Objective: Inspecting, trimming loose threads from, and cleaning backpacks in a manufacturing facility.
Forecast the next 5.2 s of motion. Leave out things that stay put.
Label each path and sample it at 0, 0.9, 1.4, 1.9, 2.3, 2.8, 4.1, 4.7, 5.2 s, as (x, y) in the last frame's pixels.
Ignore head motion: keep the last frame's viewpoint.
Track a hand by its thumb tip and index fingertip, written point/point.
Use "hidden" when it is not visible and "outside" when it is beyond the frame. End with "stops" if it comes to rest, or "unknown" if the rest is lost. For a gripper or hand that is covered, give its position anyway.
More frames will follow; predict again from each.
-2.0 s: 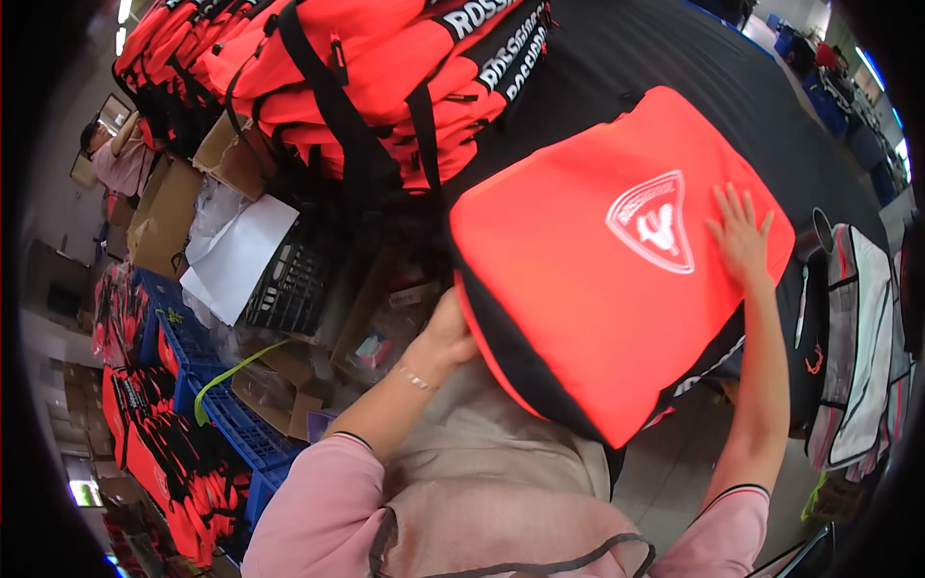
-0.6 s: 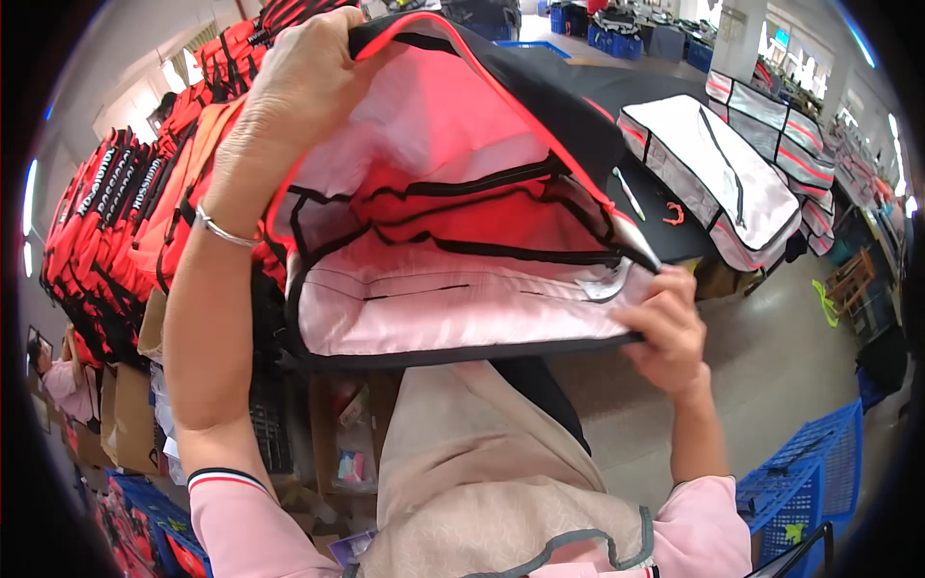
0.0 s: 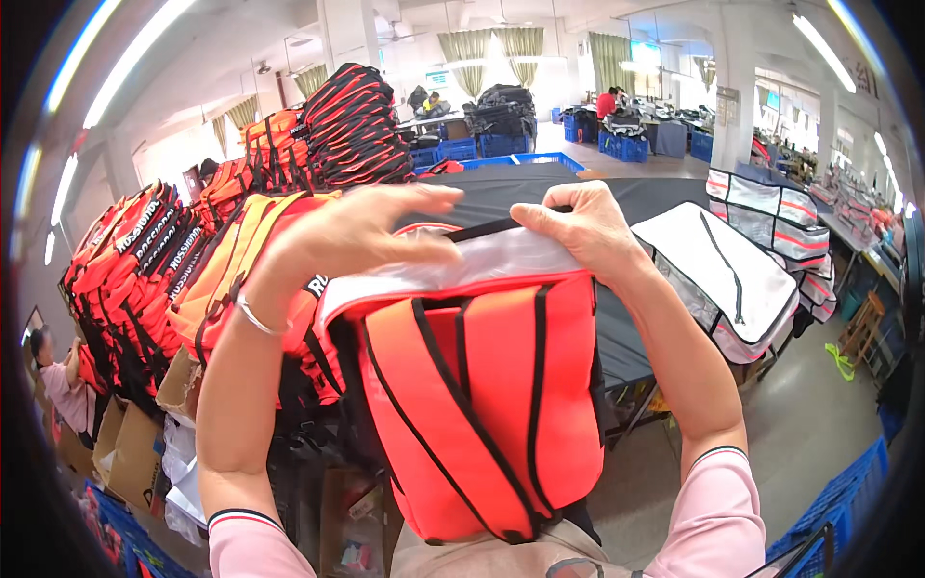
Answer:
neon red and black HERO backpack: (470, 383) (489, 377) (480, 376) (470, 379) (474, 383) (489, 386) (483, 399) (454, 380) (461, 363)
left hand: (451, 252)/(453, 195) (501, 289)/(529, 240) (473, 263)/(492, 229) (453, 304)/(444, 336) (450, 288)/(458, 311) (499, 348)/(502, 329) (470, 393)/(468, 353) (454, 321)/(438, 314) (414, 286)/(393, 319)
right hand: (513, 216)/(534, 239) (536, 274)/(534, 233) (516, 279)/(523, 240) (492, 300)/(483, 302) (506, 281)/(479, 296) (479, 284)/(486, 273) (454, 279)/(449, 283) (478, 284)/(501, 290) (509, 254)/(518, 256)

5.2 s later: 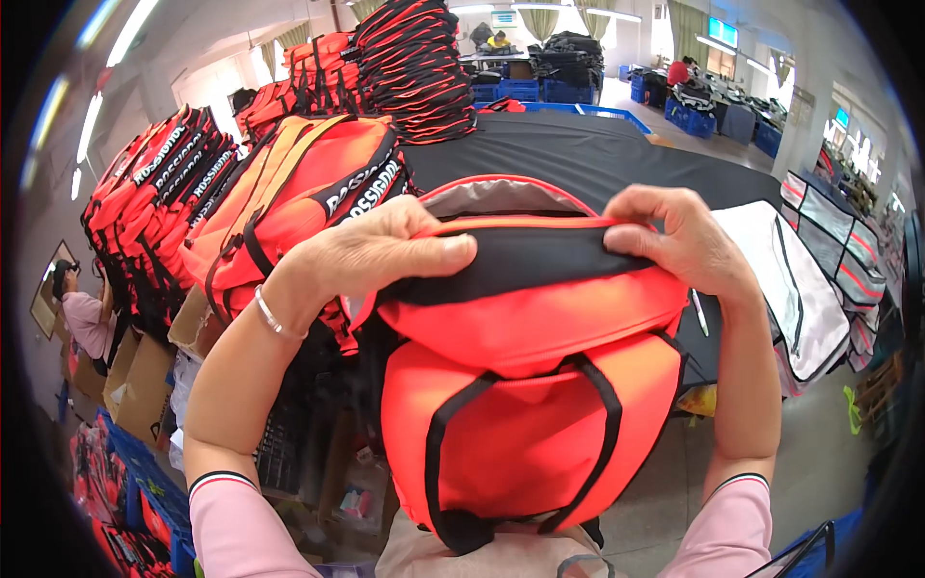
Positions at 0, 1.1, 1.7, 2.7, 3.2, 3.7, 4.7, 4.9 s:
neon red and black HERO backpack: (523, 361) (489, 383) (473, 397) (500, 400) (468, 355) (496, 345) (512, 391) (504, 397)
left hand: (482, 255)/(446, 293) (403, 287)/(423, 279) (393, 275)/(450, 265) (409, 279)/(455, 289) (302, 278)/(334, 269) (345, 272)/(341, 234) (409, 433)/(391, 380) (420, 435)/(398, 400)
right hand: (606, 232)/(612, 234) (537, 226)/(562, 254) (409, 221)/(453, 256) (400, 240)/(408, 227) (546, 218)/(542, 204) (631, 225)/(625, 231) (609, 385)/(629, 345) (618, 386)/(638, 361)

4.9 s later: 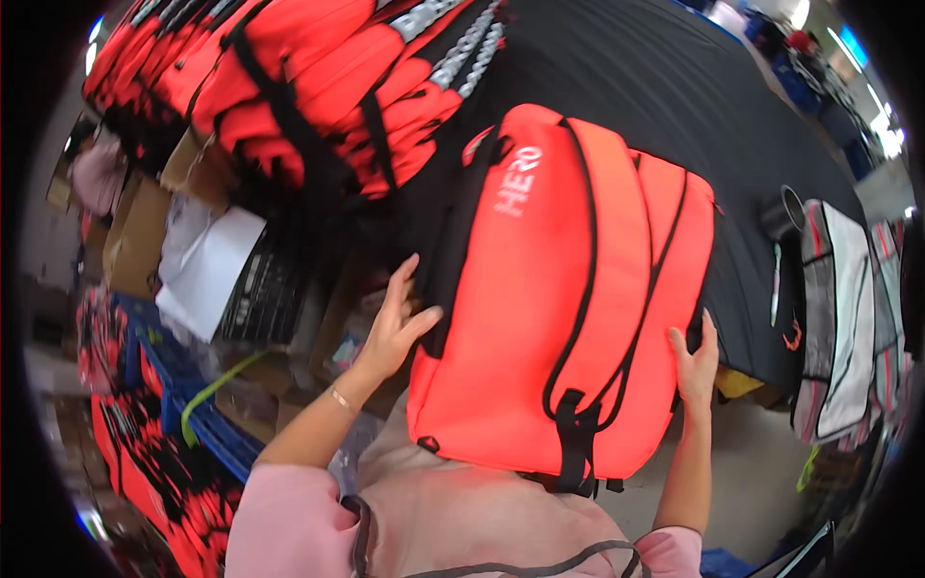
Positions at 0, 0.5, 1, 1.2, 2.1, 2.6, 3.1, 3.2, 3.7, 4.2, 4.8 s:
neon red and black HERO backpack: (556, 296) (549, 296) (567, 288) (569, 293) (560, 296) (571, 303) (584, 290) (582, 295) (579, 295) (567, 297) (571, 302)
thread snips with red cord: (793, 321) (793, 321) (793, 321) (793, 321) (793, 321) (793, 321) (789, 310) (789, 312) (782, 328) (740, 204) (706, 213)
left hand: (446, 321)/(426, 266) (432, 330)/(434, 292) (451, 317)/(435, 273) (443, 283)/(416, 234) (565, 152)/(575, 126) (560, 140)/(561, 123) (669, 222)/(660, 169) (665, 235)/(657, 181) (649, 258)/(654, 217) (639, 272)/(639, 243) (642, 233)/(647, 218)
right hand: (675, 330)/(702, 310) (695, 302)/(707, 293) (687, 304)/(712, 279) (683, 264)/(707, 235) (628, 137)/(645, 131) (787, 279)/(787, 278) (786, 319)/(790, 309) (785, 324)/(789, 313) (779, 340)/(789, 333) (724, 206)/(739, 187) (676, 224)/(696, 213)

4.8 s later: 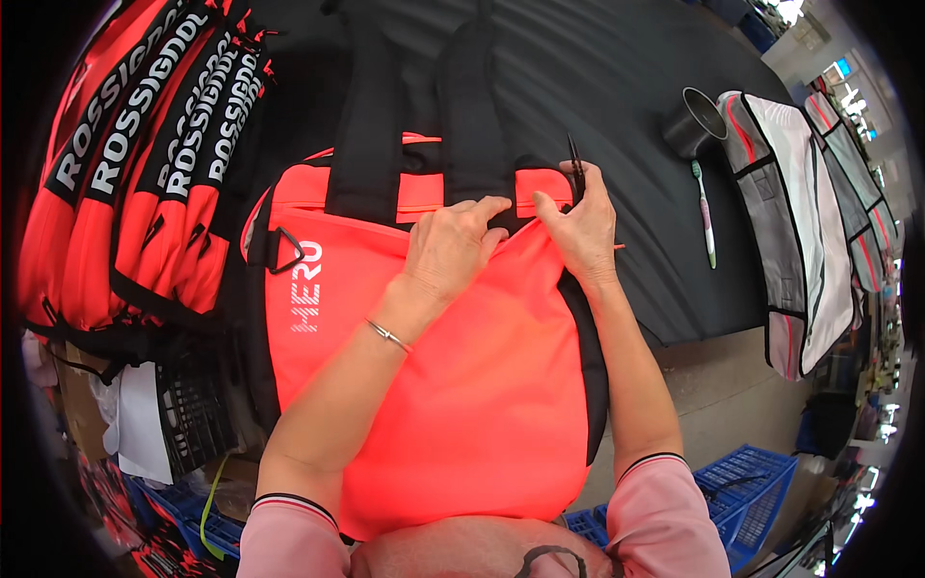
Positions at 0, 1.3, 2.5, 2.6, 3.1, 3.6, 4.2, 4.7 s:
thread snips with red cord: (577, 171) (510, 200) (535, 162) (535, 162) (523, 171) (519, 155) (485, 198) (496, 175)
left hand: (497, 226)/(497, 204) (480, 211)/(476, 213) (463, 209)/(460, 201) (467, 213)/(463, 208) (443, 215)/(437, 210) (458, 218)/(455, 207) (452, 213)/(448, 211) (511, 293)/(499, 291)
right hand: (542, 194)/(568, 168) (520, 205)/(527, 185) (537, 166)/(540, 153) (536, 165)/(538, 154) (527, 168)/(531, 152) (507, 167)/(529, 156) (489, 207)/(505, 190) (486, 189)/(507, 172)

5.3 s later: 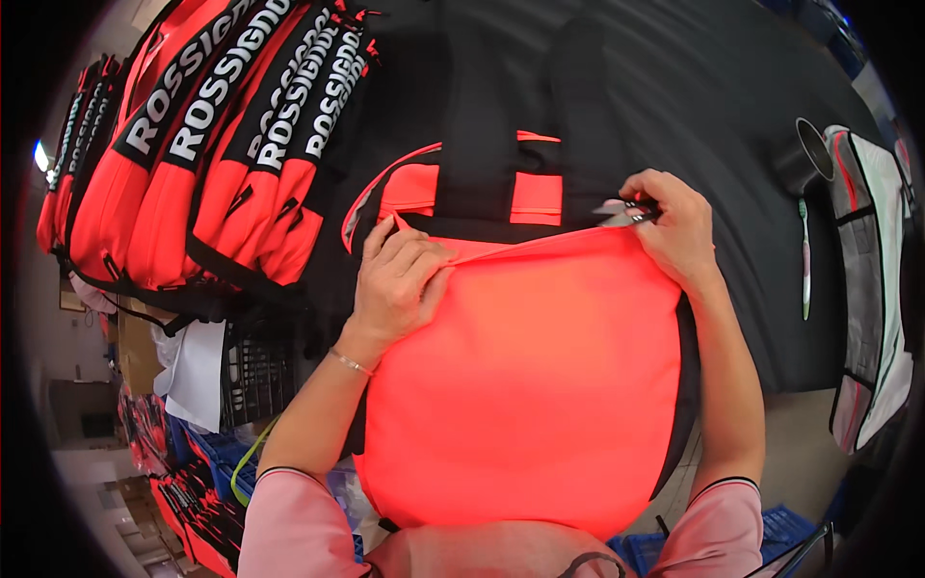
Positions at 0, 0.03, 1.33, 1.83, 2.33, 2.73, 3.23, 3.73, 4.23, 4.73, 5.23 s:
thread snips with red cord: (629, 212) (633, 216) (630, 222) (465, 209) (483, 194) (594, 255) (566, 307) (562, 298) (563, 296) (557, 208) (529, 221)
left hand: (443, 270)/(448, 254) (442, 269)/(447, 256) (441, 218)/(438, 212) (429, 215)/(422, 206) (445, 226)/(433, 222) (514, 424)/(494, 411) (498, 226)/(496, 216) (498, 215)/(496, 211) (513, 220)/(502, 220) (493, 215)/(487, 218) (493, 213)/(488, 217)
right hand: (613, 203)/(633, 191) (615, 208)/(634, 196) (614, 209)/(637, 206) (468, 216)/(486, 193) (484, 195)/(507, 179) (582, 261)/(579, 241) (575, 295)/(581, 290) (575, 288)/(574, 279) (574, 290)/(573, 277) (546, 233)/(559, 208) (531, 229)/(550, 214)

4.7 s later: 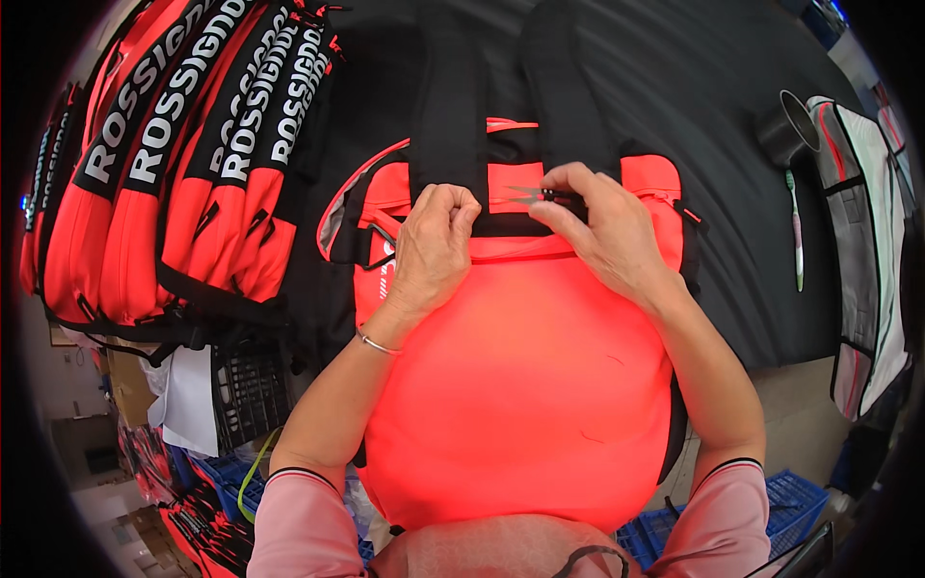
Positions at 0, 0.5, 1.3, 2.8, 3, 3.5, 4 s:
neon red and black HERO backpack: (516, 342) (513, 344) (516, 334) (499, 399) (503, 398) (509, 394) (512, 393)
thread snips with red cord: (541, 195) (511, 211) (610, 63) (617, 442) (596, 470) (589, 463) (586, 469)
left hand: (471, 207)/(466, 211) (472, 204)/(467, 210) (602, 453)/(588, 449) (536, 458)/(542, 443) (542, 459)/(550, 447) (538, 458)/(550, 449) (536, 464)/(549, 453)
right hand: (530, 223)/(542, 194) (514, 219)/(532, 201) (579, 77)/(589, 79) (605, 455)/(607, 422) (585, 480)/(603, 461) (578, 468)/(594, 460) (574, 473)/(586, 461)

